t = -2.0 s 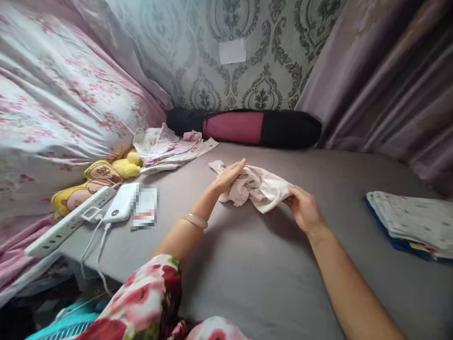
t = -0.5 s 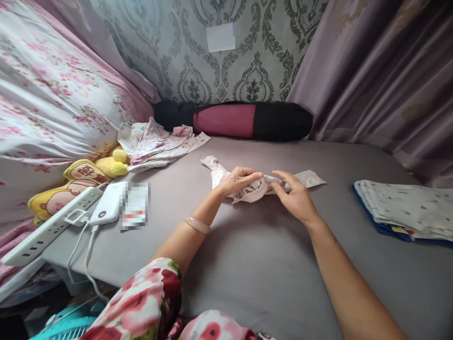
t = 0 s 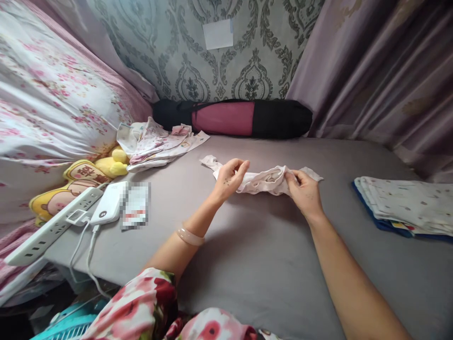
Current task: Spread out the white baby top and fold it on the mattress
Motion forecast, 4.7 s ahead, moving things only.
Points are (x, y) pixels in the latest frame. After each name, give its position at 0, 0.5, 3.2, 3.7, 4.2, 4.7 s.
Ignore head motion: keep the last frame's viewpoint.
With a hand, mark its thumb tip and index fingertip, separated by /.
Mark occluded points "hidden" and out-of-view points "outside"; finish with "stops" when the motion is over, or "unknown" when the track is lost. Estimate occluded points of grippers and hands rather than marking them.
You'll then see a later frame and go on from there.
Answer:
white patterned baby top: (262, 181) (267, 180) (270, 137) (269, 153) (274, 147) (265, 207)
left hand: (250, 162)/(249, 171) (248, 181)/(245, 175) unknown
right hand: (285, 173)/(284, 174) (297, 171)/(295, 174) (338, 101)/(338, 112) (345, 88)/(339, 106) (372, 103)/(364, 110) (361, 129)/(358, 127)

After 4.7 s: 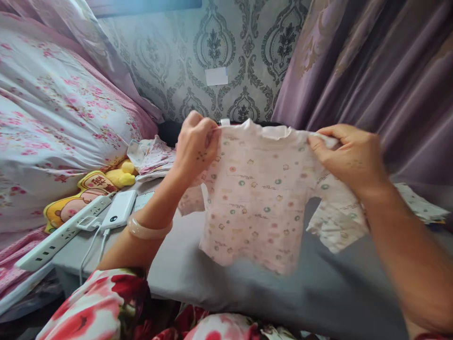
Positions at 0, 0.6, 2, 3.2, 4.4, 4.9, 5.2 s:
white patterned baby top: (259, 194) (252, 216) (251, 203) stops
left hand: (221, 132)/(220, 136) (231, 174)/(230, 176) (208, 183)/(201, 187) (200, 177)/(200, 170) (218, 219)/(211, 223) (231, 208)/(230, 209) (275, 223)/(277, 214)
right hand: (312, 139)/(312, 138) (274, 178)/(273, 178) (301, 194)/(300, 193) (320, 194)/(322, 182) (285, 230)/(292, 239) (287, 205)/(286, 207) (284, 197)/(278, 197)

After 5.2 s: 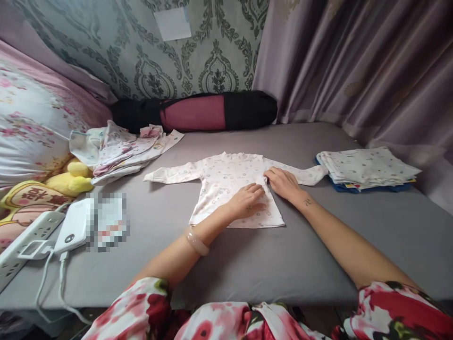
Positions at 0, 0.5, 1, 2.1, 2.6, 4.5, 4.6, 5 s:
white patterned baby top: (236, 187) (237, 190) (238, 190) (238, 192) (239, 191) (244, 190) (243, 191) (240, 190)
left hand: (264, 207)/(265, 197) (244, 180)/(248, 180) (231, 163)/(224, 156) unknown
right hand: (271, 177)/(265, 178) (255, 171)/(248, 169) (238, 165)/(244, 156) (321, 169)/(322, 164) (302, 173)/(303, 169) (274, 151)/(274, 145) unknown

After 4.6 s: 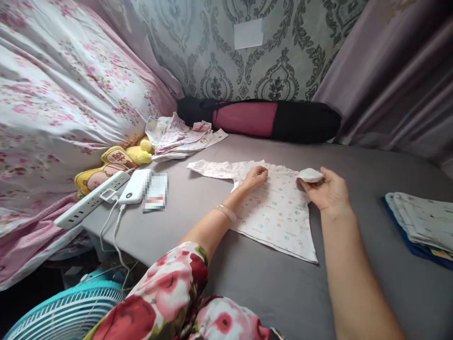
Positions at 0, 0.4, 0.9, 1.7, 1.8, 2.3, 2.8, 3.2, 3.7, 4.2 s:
left hand: (267, 172)/(270, 172) (266, 168)/(265, 167) (259, 176)/(265, 161) (254, 177)/(257, 172) (254, 177)/(257, 173) (255, 177)/(256, 171) (261, 175)/(259, 167) (268, 180)/(261, 170) (264, 190)/(258, 175) (255, 218)/(255, 200)

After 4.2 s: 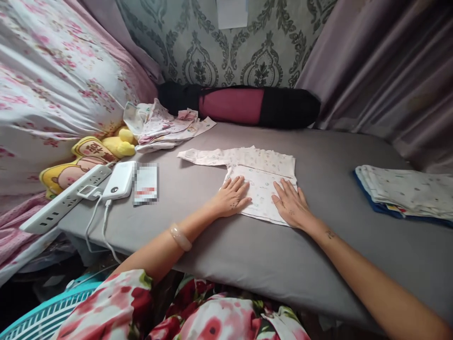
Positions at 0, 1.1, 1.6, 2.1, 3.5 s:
left hand: (251, 199)/(249, 184) (202, 167)/(203, 169) (188, 152)/(178, 150) unknown
right hand: (274, 196)/(274, 183) (225, 192)/(226, 178) (243, 159)/(238, 156) (232, 159)/(235, 151) (272, 150)/(269, 150)

